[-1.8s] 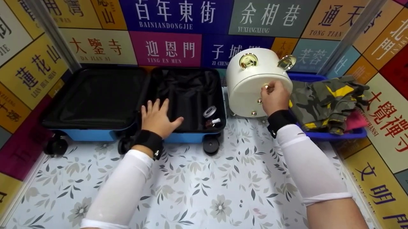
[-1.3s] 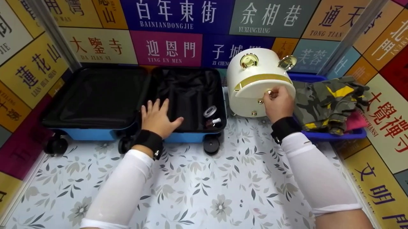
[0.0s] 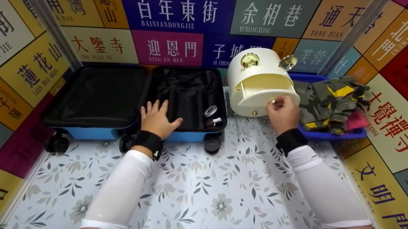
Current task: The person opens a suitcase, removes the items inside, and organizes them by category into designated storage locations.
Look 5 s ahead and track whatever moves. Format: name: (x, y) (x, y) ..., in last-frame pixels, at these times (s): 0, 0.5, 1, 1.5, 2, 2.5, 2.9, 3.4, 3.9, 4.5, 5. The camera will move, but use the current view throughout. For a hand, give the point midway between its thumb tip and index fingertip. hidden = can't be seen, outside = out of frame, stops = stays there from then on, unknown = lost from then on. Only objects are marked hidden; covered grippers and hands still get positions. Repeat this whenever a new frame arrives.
small dark red nail polish bottle: (214, 122) (214, 122) (214, 122) (214, 122) hidden hidden hidden (212, 97) (266, 81) (267, 87) hidden
right hand: (277, 99) (253, 100) (217, 108) (215, 114) (213, 118) unknown

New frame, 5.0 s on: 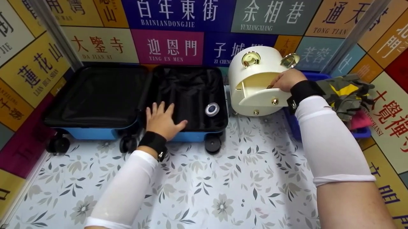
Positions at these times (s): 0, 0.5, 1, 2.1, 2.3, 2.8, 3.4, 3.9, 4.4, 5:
cream half-round drawer with gold knob: (269, 97) (269, 97) (266, 96) (265, 88) (264, 86) (263, 83) stops
right hand: (275, 85) (278, 76) (278, 88) (272, 89) (271, 86) (270, 83) (269, 82) (270, 95) (266, 97) (267, 102)

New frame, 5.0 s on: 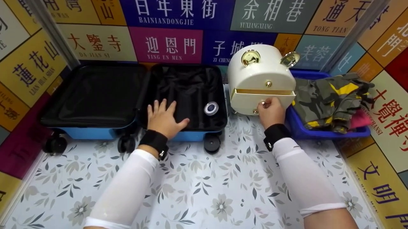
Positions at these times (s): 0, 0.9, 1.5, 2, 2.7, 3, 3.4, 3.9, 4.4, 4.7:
cream rectangular drawer with gold knob: (262, 101) (265, 108) stops
round white and blue compact: (211, 108) (211, 108) (211, 108) (211, 108) (211, 106) (211, 106) (211, 105) (211, 106) (205, 111) (204, 104)
right hand: (267, 101) (269, 111) (271, 112) (247, 104) (209, 105) (209, 111) (211, 113) (210, 113) (210, 112) (208, 105)

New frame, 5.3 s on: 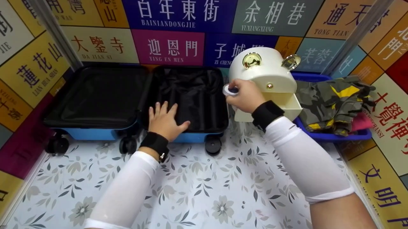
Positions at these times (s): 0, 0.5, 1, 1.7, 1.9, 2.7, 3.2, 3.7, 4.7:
round white and blue compact: (230, 90) (258, 91) (263, 98) (261, 102) (261, 103) (260, 104) (259, 104) (259, 100) (259, 100)
right hand: (233, 91) (259, 92) (262, 97) (263, 100) (263, 101) (262, 101) (262, 102) (263, 99) (268, 109)

